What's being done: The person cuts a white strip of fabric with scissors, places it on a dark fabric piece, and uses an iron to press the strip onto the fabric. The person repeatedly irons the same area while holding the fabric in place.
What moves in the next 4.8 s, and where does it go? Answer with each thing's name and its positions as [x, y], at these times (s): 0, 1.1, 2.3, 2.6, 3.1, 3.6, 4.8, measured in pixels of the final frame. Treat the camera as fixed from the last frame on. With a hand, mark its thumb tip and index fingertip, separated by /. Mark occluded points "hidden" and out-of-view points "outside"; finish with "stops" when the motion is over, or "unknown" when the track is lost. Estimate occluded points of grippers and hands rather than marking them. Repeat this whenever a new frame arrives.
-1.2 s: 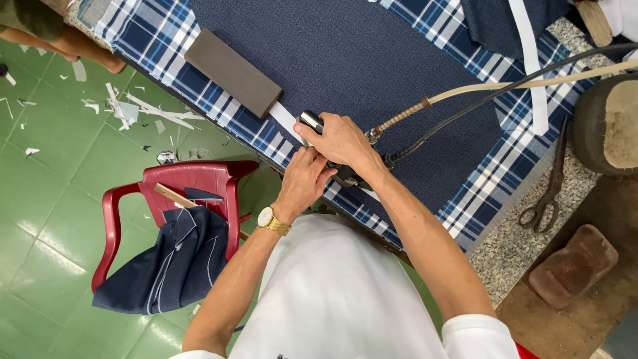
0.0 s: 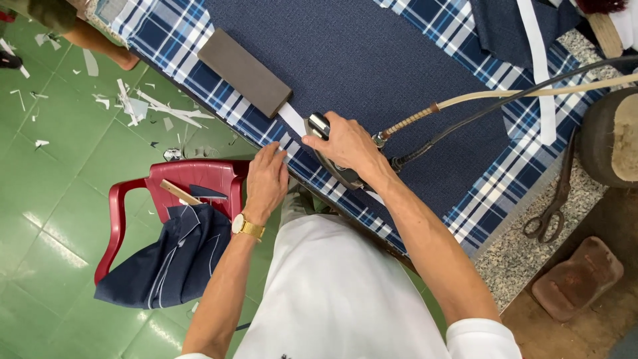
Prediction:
steam iron with black handle: [339, 155] [432, 224] [305, 117] [308, 115] [270, 74] [247, 51] [447, 231]
dark rectangular weight block: [245, 73] [245, 73] [239, 68] [226, 21] outside outside [211, 3]
left hand: [282, 162]/[285, 151] [285, 166]/[285, 154] [223, 86]/[247, 48] [222, 60]/[214, 13] [202, 5]/outside outside outside
right hand: [310, 136]/[327, 121] [410, 215]/[426, 223] [263, 108]/[283, 117] [265, 102]/[286, 112] [218, 60]/[247, 71] [203, 33]/[226, 45] [437, 210]/[446, 233]

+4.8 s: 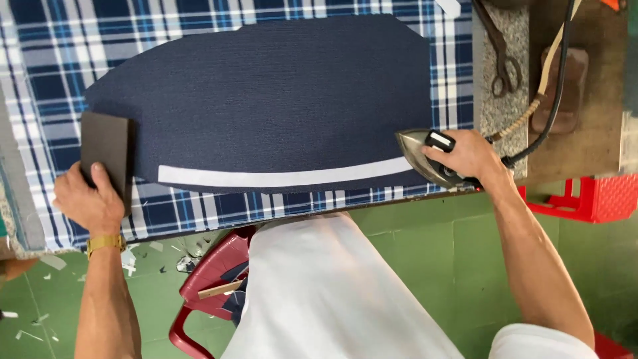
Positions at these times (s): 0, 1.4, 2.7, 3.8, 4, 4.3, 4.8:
steam iron with black handle: [443, 159] [283, 132] [189, 122] [418, 76] [422, 100] [418, 150] [340, 164]
right hand: [423, 150]/[444, 159] [237, 108]/[262, 117] [133, 126]/[165, 127] [407, 30]/[422, 52] [415, 57]/[421, 81] [408, 115]/[418, 139] [316, 185]/[336, 180]

